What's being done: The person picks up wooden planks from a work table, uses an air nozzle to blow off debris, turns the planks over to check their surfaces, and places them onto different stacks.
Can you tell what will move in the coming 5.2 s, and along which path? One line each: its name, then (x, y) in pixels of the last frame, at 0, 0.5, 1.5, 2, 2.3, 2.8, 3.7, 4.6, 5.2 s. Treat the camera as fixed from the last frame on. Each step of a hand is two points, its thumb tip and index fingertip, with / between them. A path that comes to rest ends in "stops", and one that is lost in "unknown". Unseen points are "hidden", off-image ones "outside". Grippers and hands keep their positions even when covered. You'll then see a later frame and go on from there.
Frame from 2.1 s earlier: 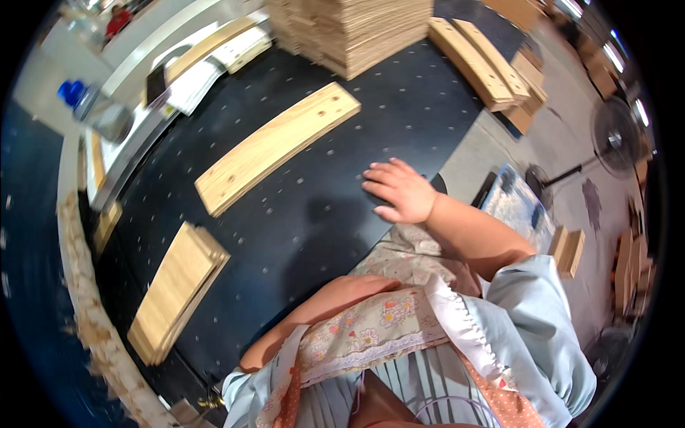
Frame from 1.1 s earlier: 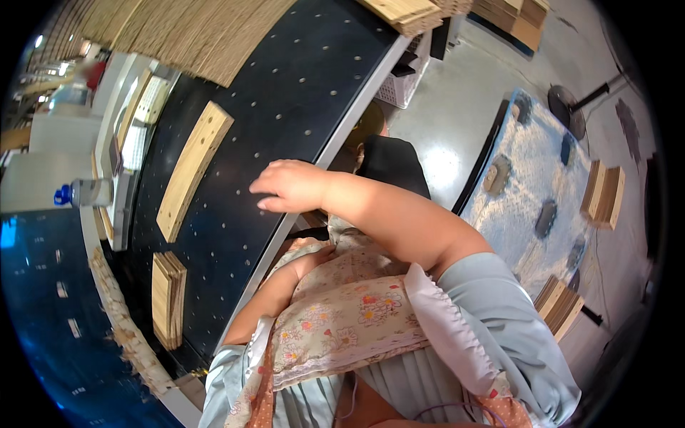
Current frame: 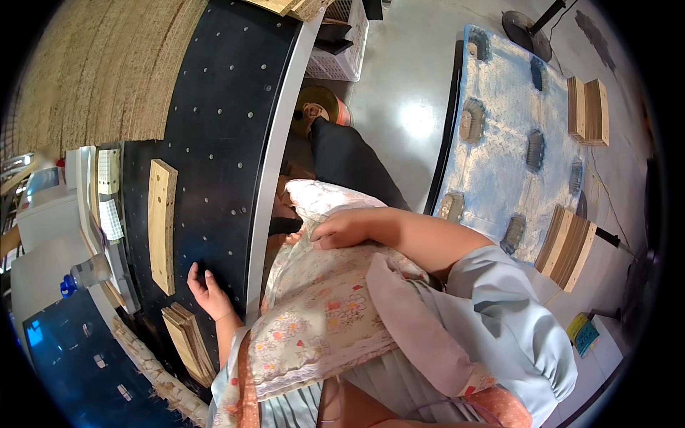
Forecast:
left hand: (204, 272)/(195, 264) (215, 270)/(200, 259) (218, 269)/(202, 257) (228, 270)/(209, 257) (228, 273)/(209, 258) (226, 270)/(208, 256) (237, 267)/(215, 253) (220, 277)/(219, 251) (209, 267)/(196, 261)
right hand: (317, 249)/(314, 247) (305, 213)/(301, 197) (265, 179)/(290, 136) (265, 174)/(291, 130) (267, 178)/(289, 134) (268, 179)/(291, 133) (271, 167)/(281, 131) (318, 84)/(321, 89) (252, 100)/(241, 65)

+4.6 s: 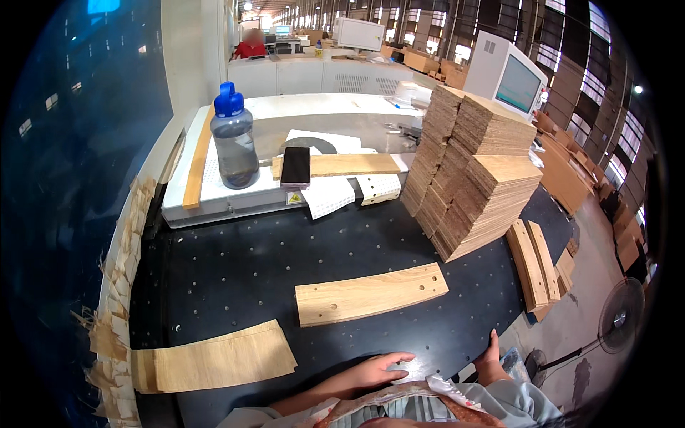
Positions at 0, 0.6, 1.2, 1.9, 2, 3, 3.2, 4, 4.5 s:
stack of curved planks with drilled holes: (372, 295) (372, 295) (372, 295) (370, 291) (369, 290) (382, 280) (381, 277) (406, 281) (415, 277)
left hand: (407, 374)/(415, 358) (377, 354)/(380, 341) (381, 355)/(382, 343) (325, 402)/(324, 394) (331, 409)/(331, 400) (245, 373)/(227, 337) (279, 390)/(278, 368) outside/(171, 425) outside
right hand: (493, 331)/(479, 331) (495, 315)/(509, 299) (445, 334)/(451, 315) (399, 314)/(396, 272) (397, 312)/(392, 271) (409, 308)/(410, 270) (409, 307)/(413, 270) (432, 308)/(431, 272) (435, 304)/(438, 270)

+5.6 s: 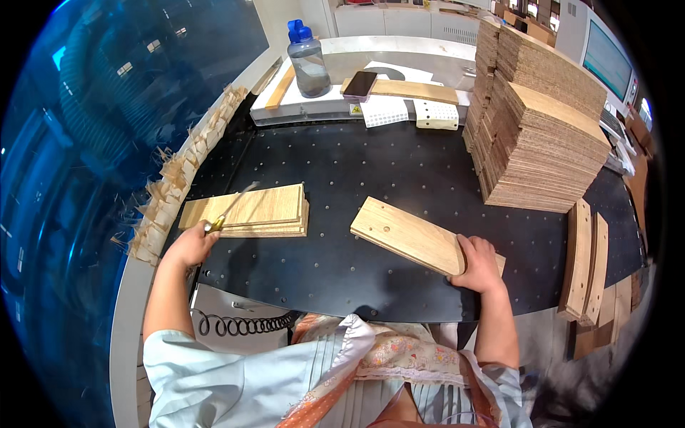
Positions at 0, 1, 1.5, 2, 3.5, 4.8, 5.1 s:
stack of curved planks with drilled holes: (428, 242) (449, 278) (591, 265) (514, 259) (484, 326) (396, 303) (398, 297)
yellow air nozzle with coiled hose: (216, 224) (264, 243) (304, 308) (290, 269) (237, 226) (315, 232) (172, 256)
left hand: (215, 234)/(208, 231) (266, 260)/(265, 259) (291, 306)/(294, 299) (284, 284)/(277, 272) (240, 242)/(236, 240) (308, 252)/(302, 242) (185, 258)/(184, 253)
right hand: (454, 278)/(462, 236) (477, 318)/(492, 272) (584, 335)/(617, 301) (530, 320)/(558, 277) (503, 369)/(525, 330) (423, 329)/(419, 288) (435, 320)/(429, 279)

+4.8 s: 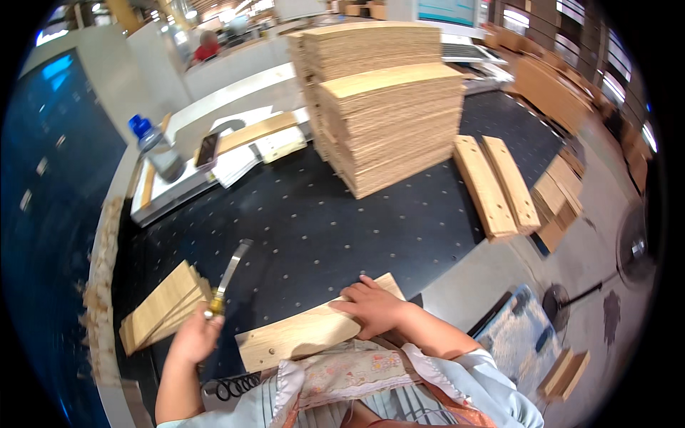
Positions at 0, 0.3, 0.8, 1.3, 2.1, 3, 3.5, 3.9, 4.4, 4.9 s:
stack of curved planks with drilled holes: (321, 326) (316, 321) (315, 310) (302, 304) (300, 305) (299, 300) (298, 301) (296, 298) (299, 298) (307, 295)
yellow air nozzle with coiled hose: (216, 305) (125, 371) (146, 384) (149, 393) stops
left hand: (219, 323)/(212, 317) (140, 372)/(137, 369) (165, 384)/(158, 383) (209, 358)/(190, 342) (181, 335)/(166, 294) (181, 334)/(165, 294) (184, 328)/(173, 285) (182, 328)/(175, 285) (175, 297)/(159, 278) (316, 148)/(291, 112)
right hand: (361, 334)/(332, 304) (366, 321)/(336, 292) (375, 311)/(347, 278) (363, 305)/(334, 273) (354, 309)/(325, 279) (339, 307)/(309, 279) (343, 305)/(314, 278) (342, 305)/(314, 274) (343, 307)/(314, 270) (397, 219)/(405, 207)

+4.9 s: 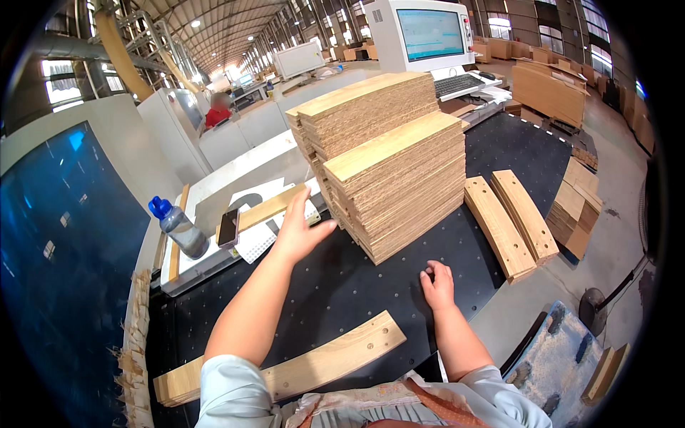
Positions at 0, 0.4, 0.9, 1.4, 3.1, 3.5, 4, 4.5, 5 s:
plain curved wooden plank: hidden hidden (330, 204) (295, 293) (294, 322) (335, 327) (322, 332) (322, 332) (316, 327)
plain curved wooden plank: (393, 143) (394, 144) (335, 199) (287, 296) (232, 346) (231, 350) (244, 344) (275, 332) (323, 310)
left hand: (330, 227)/(302, 193) (342, 190)/(316, 165) (272, 269)/(246, 237) (269, 382)/(234, 334) (242, 382)/(266, 338) (230, 370)/(256, 336) (244, 383)/(273, 342) (262, 389)/(306, 351) (316, 352)/(306, 324)
right hand: (417, 278)/(425, 265) (418, 279)/(423, 269) (391, 266)/(395, 257) (285, 308)/(280, 291) (304, 333)/(272, 317) (338, 304)/(324, 305) (327, 328)/(323, 314) (308, 344)/(302, 339) (348, 310)/(338, 304)

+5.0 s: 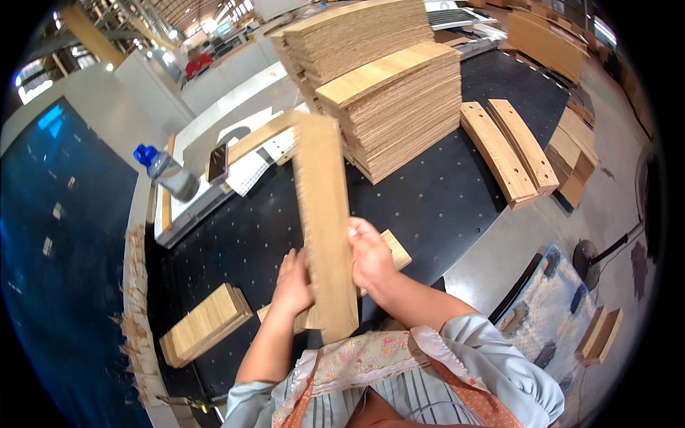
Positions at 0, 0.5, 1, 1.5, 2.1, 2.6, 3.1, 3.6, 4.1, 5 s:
plain curved wooden plank: (318, 251) (311, 245) (284, 248) (285, 256) (302, 246) (273, 250) (287, 281) (284, 280) (319, 293) (314, 282)
plain curved wooden plank: (325, 227) (373, 228) (333, 238) (334, 241) (329, 238) (277, 243) (289, 283) (286, 284) (321, 288) (461, 225)
left hand: (320, 279)/(307, 250) (311, 281)/(304, 251) (270, 306)/(295, 257) (282, 293)/(287, 251) (314, 286)/(302, 243) (303, 296)/(307, 259) (344, 302)/(331, 266) (333, 294)/(322, 268) (335, 314)/(347, 299) (295, 289)/(310, 265)
right hand: (351, 228)/(340, 222) (375, 216)/(362, 216) (331, 224)/(318, 229) (325, 214)/(307, 223) (324, 209)/(305, 222) (283, 250)/(294, 213) (301, 292)/(273, 257) (333, 304)/(297, 265) (363, 321)/(339, 272) (448, 195)/(465, 167)

